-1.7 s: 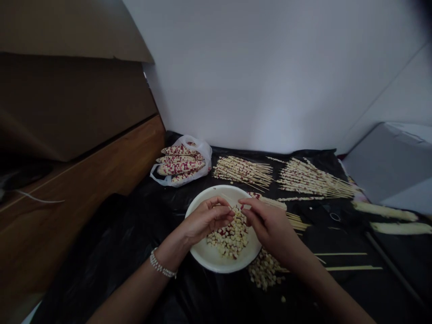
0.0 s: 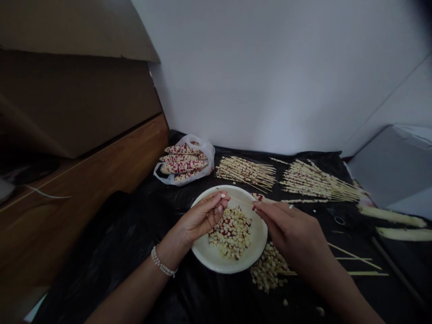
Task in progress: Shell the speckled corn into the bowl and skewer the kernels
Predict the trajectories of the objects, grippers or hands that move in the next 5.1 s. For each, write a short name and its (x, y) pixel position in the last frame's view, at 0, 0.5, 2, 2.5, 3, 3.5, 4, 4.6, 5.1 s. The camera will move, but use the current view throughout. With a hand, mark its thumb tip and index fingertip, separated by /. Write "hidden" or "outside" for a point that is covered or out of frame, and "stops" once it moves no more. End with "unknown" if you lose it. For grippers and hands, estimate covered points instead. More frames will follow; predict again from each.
bamboo skewer: (309, 233) (317, 239) (313, 246) (304, 251) (306, 244) stops
handful of corn kernels: (221, 202) (222, 203) (224, 206) (233, 217) (211, 217) (213, 219) (222, 215) (221, 203) (224, 202)
left hand: (221, 197)/(224, 194) (223, 197)/(224, 197) (226, 200)/(226, 199) (241, 211)/(240, 211) (219, 204)/(217, 201) (222, 204)/(226, 200) (229, 214)/(231, 201) (221, 198)/(223, 193) (223, 199)/(227, 194)
right hand: (265, 215)/(253, 206) (263, 220)/(251, 207) (260, 220)/(250, 208) (255, 222)/(245, 214) (260, 216)/(252, 209) (258, 218)/(249, 210) (257, 216)/(249, 211) (260, 218)/(249, 212) (261, 219)/(249, 212)

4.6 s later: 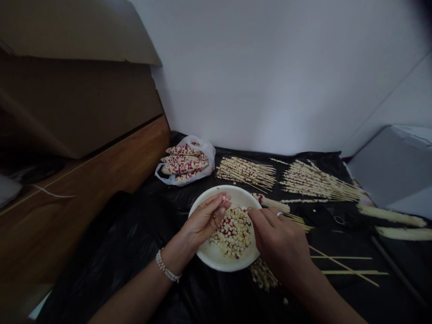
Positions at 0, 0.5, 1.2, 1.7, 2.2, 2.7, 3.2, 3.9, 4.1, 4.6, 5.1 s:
handful of corn kernels: (221, 202) (224, 202) (223, 203) (223, 203) (225, 207) (226, 220) (228, 232) (218, 218) stops
left hand: (222, 198)/(223, 193) (224, 199)/(227, 194) (224, 200)/(226, 196) (224, 200)/(226, 196) (227, 201)/(227, 201) (235, 215)/(237, 212) (233, 241)/(239, 234) (226, 206)/(229, 202) (224, 203)/(225, 198) stops

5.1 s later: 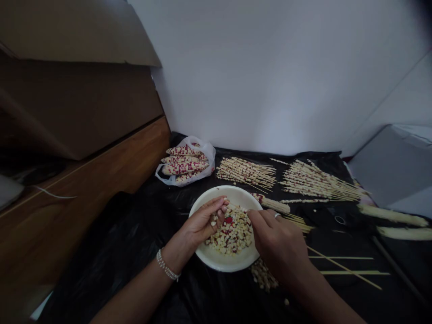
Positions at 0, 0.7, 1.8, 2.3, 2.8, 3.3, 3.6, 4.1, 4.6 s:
bamboo skewer: (302, 244) (297, 247) (292, 244) (279, 222) (275, 211) (285, 217) (275, 215) (282, 227) (265, 216)
handful of corn kernels: (215, 219) (220, 225) (224, 224) (217, 218) (214, 216) (216, 216) (213, 216) (219, 220) (208, 211)
left hand: (224, 203)/(223, 198) (231, 209)/(229, 205) (237, 206)/(231, 225) (226, 197)/(221, 217) (224, 196)/(218, 211) (225, 200)/(222, 215) (222, 198)/(219, 213) (228, 201)/(224, 218) (218, 194)/(212, 209)
right hand: (258, 220)/(249, 220) (253, 222)/(244, 218) (246, 221)/(237, 208) (252, 215)/(251, 215) (234, 225)/(230, 204) (246, 220)/(239, 203) (257, 212)/(258, 217) (247, 221)/(250, 211) (264, 217)/(260, 218)

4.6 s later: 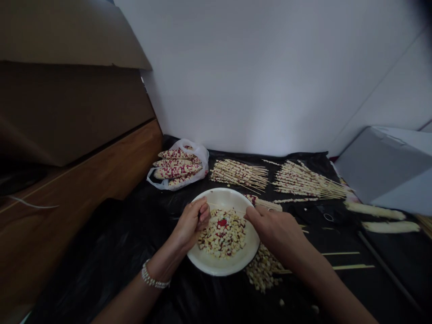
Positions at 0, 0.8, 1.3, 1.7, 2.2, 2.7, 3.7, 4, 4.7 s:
bamboo skewer: (257, 219) (283, 237) (284, 235) (284, 235) (285, 237) (286, 237) (280, 238) (282, 243) (283, 241)
handful of corn kernels: (200, 216) (215, 229) (213, 232) (211, 231) (210, 229) (210, 228) (208, 226) (211, 229) (219, 231)
left hand: (210, 199)/(204, 214) (220, 229)/(220, 210) (223, 216)/(224, 211) (222, 214)/(221, 208) (220, 211)/(219, 207) (218, 210)/(216, 206) (217, 207)/(217, 203) (219, 209)/(220, 206) (222, 227)/(226, 212)
right hand: (256, 220)/(253, 221) (250, 223)/(238, 213) (250, 223)/(237, 213) (253, 222)/(240, 210) (251, 226)/(236, 213) (252, 225)/(237, 212) (246, 223)/(240, 214) (245, 225)/(240, 219) (246, 220)/(240, 213)

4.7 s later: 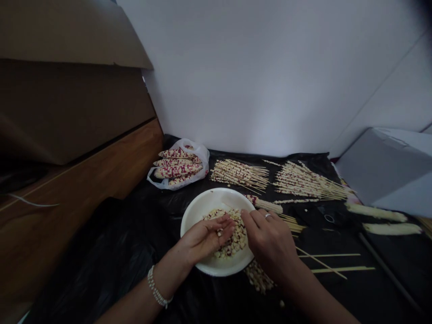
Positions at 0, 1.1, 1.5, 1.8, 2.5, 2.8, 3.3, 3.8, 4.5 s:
handful of corn kernels: (220, 230) (212, 225) (210, 224) (210, 224) (211, 225) (211, 224) (211, 224) (219, 231) (215, 226)
left hand: (223, 227)/(227, 212) (219, 211)/(219, 205) (217, 209)/(218, 204) (217, 209)/(217, 204) (219, 209)/(220, 206) (218, 210)/(217, 206) (219, 210)/(219, 206) (227, 219)/(228, 215) (220, 214)/(222, 211)
right hand: (247, 220)/(242, 213) (250, 225)/(243, 224) (250, 227)/(243, 224) (250, 227)/(242, 220) (249, 227)/(243, 227) (249, 227)/(243, 226) (246, 228)/(241, 224) (244, 226)/(240, 227) (249, 223)/(242, 222)

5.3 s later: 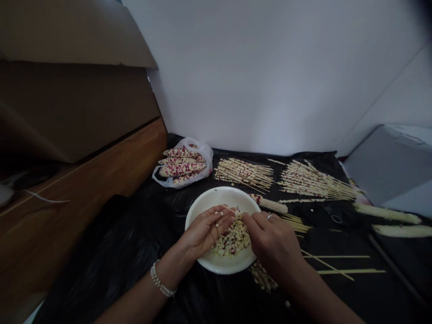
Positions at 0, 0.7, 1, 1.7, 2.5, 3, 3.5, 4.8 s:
left hand: (225, 216)/(226, 208) (215, 204)/(224, 201) (217, 205)/(226, 203) (219, 206)/(228, 204) (224, 213)/(229, 207) stops
right hand: (253, 224)/(244, 224) (253, 228)/(247, 231) (252, 229)/(245, 231) (251, 230)/(246, 232) (255, 229)/(248, 234) (254, 230)/(247, 233) (255, 228)/(249, 231) (254, 228)/(249, 228)

